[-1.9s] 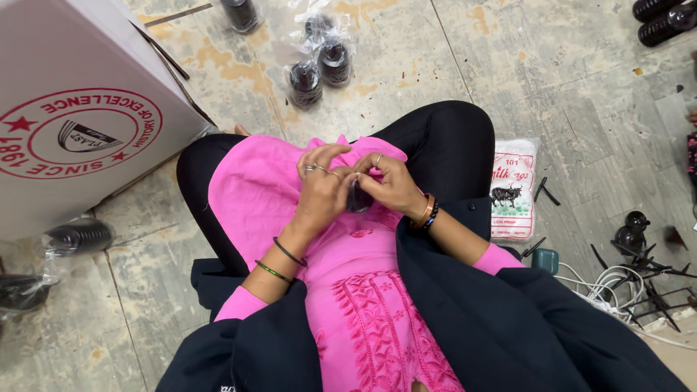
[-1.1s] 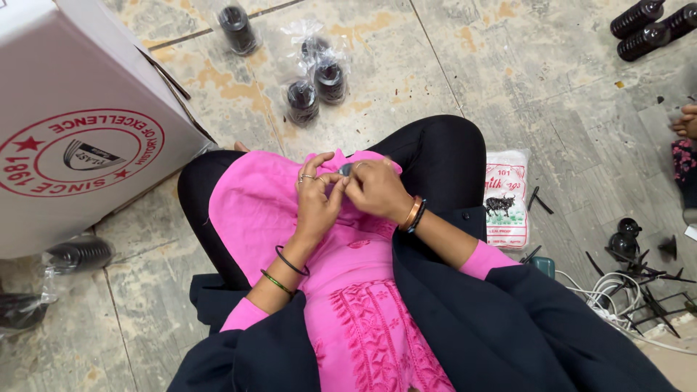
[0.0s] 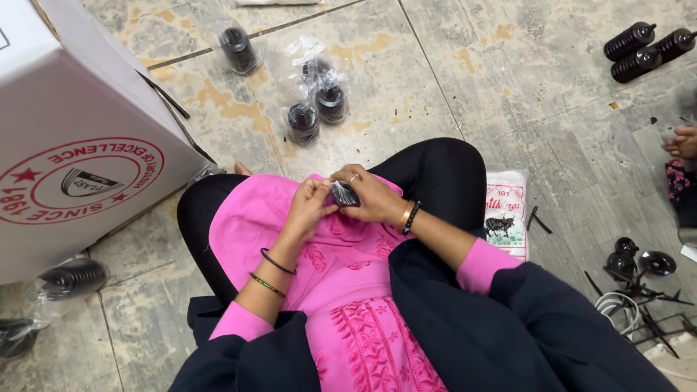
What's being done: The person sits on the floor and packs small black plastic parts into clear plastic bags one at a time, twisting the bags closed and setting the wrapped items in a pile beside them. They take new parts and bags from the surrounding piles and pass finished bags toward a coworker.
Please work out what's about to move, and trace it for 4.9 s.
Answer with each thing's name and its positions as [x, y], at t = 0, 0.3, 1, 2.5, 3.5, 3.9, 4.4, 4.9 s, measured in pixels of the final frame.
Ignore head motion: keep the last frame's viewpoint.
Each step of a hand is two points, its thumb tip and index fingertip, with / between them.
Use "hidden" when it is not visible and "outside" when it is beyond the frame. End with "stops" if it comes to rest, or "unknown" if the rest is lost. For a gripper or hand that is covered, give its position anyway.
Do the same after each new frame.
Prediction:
clear bag of stacked black plastic parts: [344, 194] [387, 103] hidden hidden hidden hidden hidden hidden
clear bag of stacked black plastic parts: [331, 103] [331, 103] [331, 101] [347, 254] [373, 223] [343, 174] [368, 228] [367, 230]
left hand: [325, 180]/[327, 186] [294, 137]/[292, 139] [314, 151]/[314, 154] [348, 241]/[328, 231] [325, 160]/[322, 159] [327, 161]/[323, 168] [360, 206]/[344, 208] [354, 199]/[348, 189]
right hand: [340, 215]/[331, 177] [390, 114]/[372, 91] [315, 113]/[343, 89] [384, 245]/[390, 233] [378, 165]/[376, 157] [366, 180]/[370, 176] [364, 202]/[364, 196] [362, 196]/[363, 192]

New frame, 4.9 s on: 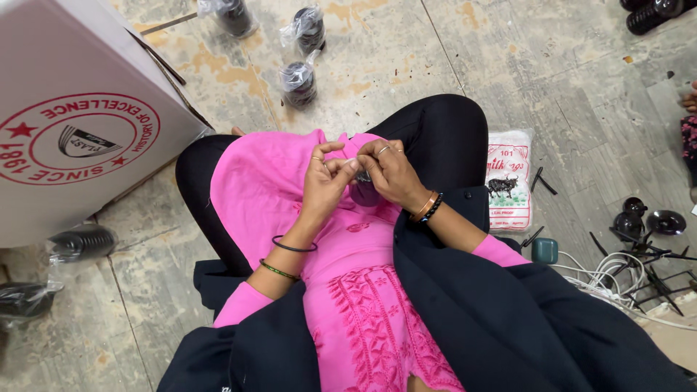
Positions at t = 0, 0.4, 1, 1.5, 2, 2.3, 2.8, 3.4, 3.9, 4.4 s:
clear bag of stacked black plastic parts: [365, 187] [355, 175] [351, 182] [355, 165] [350, 171] [347, 157] [343, 157] [354, 182] [356, 162] [356, 170]
left hand: [354, 162]/[347, 153] [345, 165]/[345, 162] [346, 170]/[346, 166] [349, 159]/[351, 164] [337, 158]/[339, 164] [341, 154]/[345, 157] [332, 159]/[329, 165] [355, 162]/[353, 161] [350, 149]/[348, 146] [359, 155]/[357, 152]
right hand: [361, 159]/[362, 154] [353, 170]/[355, 165] [354, 177]/[355, 174] [360, 162]/[356, 152] [348, 161]/[347, 154] [352, 156]/[355, 155] [359, 155]/[364, 154] [360, 157]/[360, 156] [358, 151]/[359, 148] [365, 157]/[367, 154]

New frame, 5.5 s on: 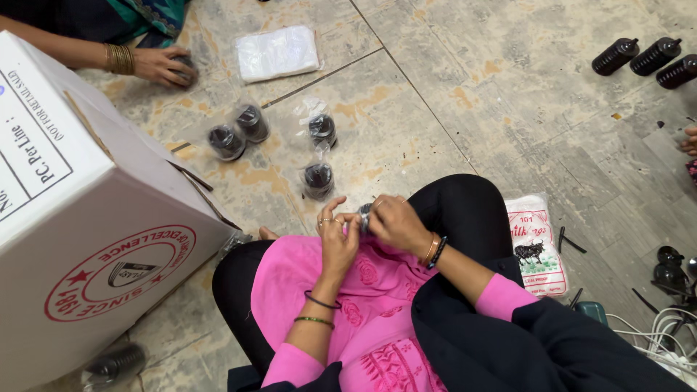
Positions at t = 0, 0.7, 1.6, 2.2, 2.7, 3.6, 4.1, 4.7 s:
clear bag of stacked black plastic parts: [368, 220] [389, 157] hidden hidden hidden hidden hidden hidden
clear bag of stacked black plastic parts: [318, 180] [318, 180] [318, 180] [328, 190] [350, 239] [388, 285] [373, 254] [359, 180]
left hand: [360, 220]/[357, 220] [310, 192]/[304, 192] [295, 187]/[305, 193] [297, 182]/[305, 191] [321, 220]/[331, 219] [359, 288]/[340, 284] [348, 220]/[336, 223] [340, 204]/[336, 212]
right hand: [371, 218]/[377, 216] [373, 152]/[383, 154] [284, 187]/[308, 133] [317, 203]/[321, 169] [370, 221]/[355, 201] [404, 259]/[408, 246] [390, 205]/[396, 201] [387, 204]/[393, 202]

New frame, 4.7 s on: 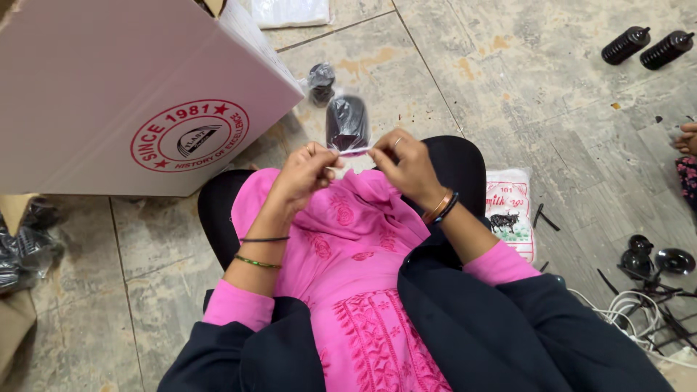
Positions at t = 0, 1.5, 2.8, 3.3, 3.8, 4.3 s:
clear bag of stacked black plastic parts: [347, 123] [359, 189] [348, 185] [355, 218] [349, 210] [351, 214]
left hand: [330, 152]/[325, 159] [349, 187]/[344, 192] [333, 185]/[333, 191] [354, 196]/[356, 194] [351, 196]/[349, 192] [351, 199]/[348, 195]
right hand: [373, 155]/[379, 153] [356, 196]/[363, 192] [357, 193]/[362, 191] [360, 191]/[362, 186] [357, 198]/[357, 191] [358, 200]/[357, 195]

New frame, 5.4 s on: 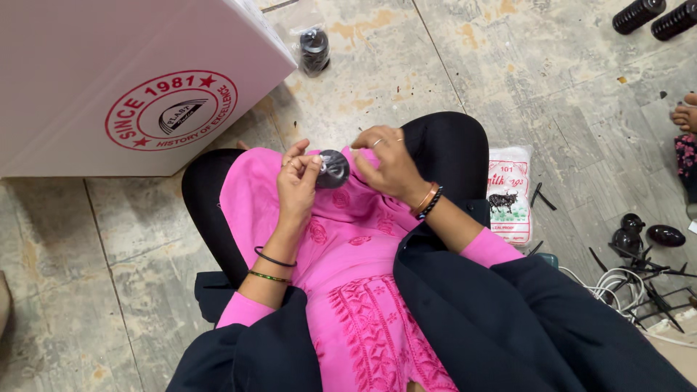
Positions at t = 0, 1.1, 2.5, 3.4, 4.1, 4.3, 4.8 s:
clear bag of stacked black plastic parts: [330, 169] outside hidden hidden hidden hidden hidden
clear bag of stacked black plastic parts: [314, 51] [314, 51] [359, 162] [311, 178] [345, 239] stops
left hand: [317, 158]/[320, 164] [311, 128]/[309, 132] [323, 151]/[334, 153] [275, 157]/[285, 159] [319, 190]/[318, 205] [325, 176]/[323, 203] [326, 181]/[330, 201]
right hand: [355, 156]/[359, 147] [357, 41]/[380, 13] [339, 191]/[354, 141] [335, 185]/[325, 149] [332, 230]/[325, 203] [346, 217]/[339, 207] [341, 207]/[345, 211]

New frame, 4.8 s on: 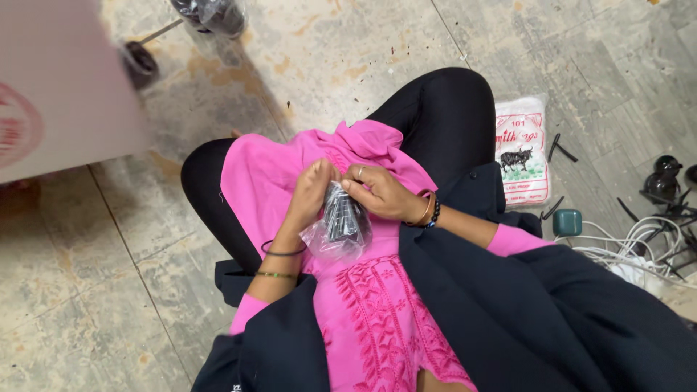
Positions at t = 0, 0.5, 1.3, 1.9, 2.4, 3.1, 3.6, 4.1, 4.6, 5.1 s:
clear bag of stacked black plastic parts: [341, 216] [346, 213] [327, 201] [337, 218] [342, 220] [355, 204] [351, 170] [343, 179] [312, 2] [341, 162]
left hand: [327, 159]/[333, 179] [331, 175]/[332, 180] [289, 159]/[313, 166] [319, 186]/[331, 188] [338, 182]/[337, 186] [332, 165]/[349, 162] [337, 189]/[325, 182] [330, 168]/[313, 179] [294, 108]/[285, 105] [306, 122]/[312, 129]
right hand: [344, 185]/[350, 187] [348, 185]/[345, 181] [353, 183]/[353, 182] [360, 185]/[369, 181] [375, 196]/[367, 189] [350, 150]/[350, 152] [374, 176]/[369, 168] [375, 159]/[383, 149] [393, 88]/[402, 86] [373, 140]/[365, 133]

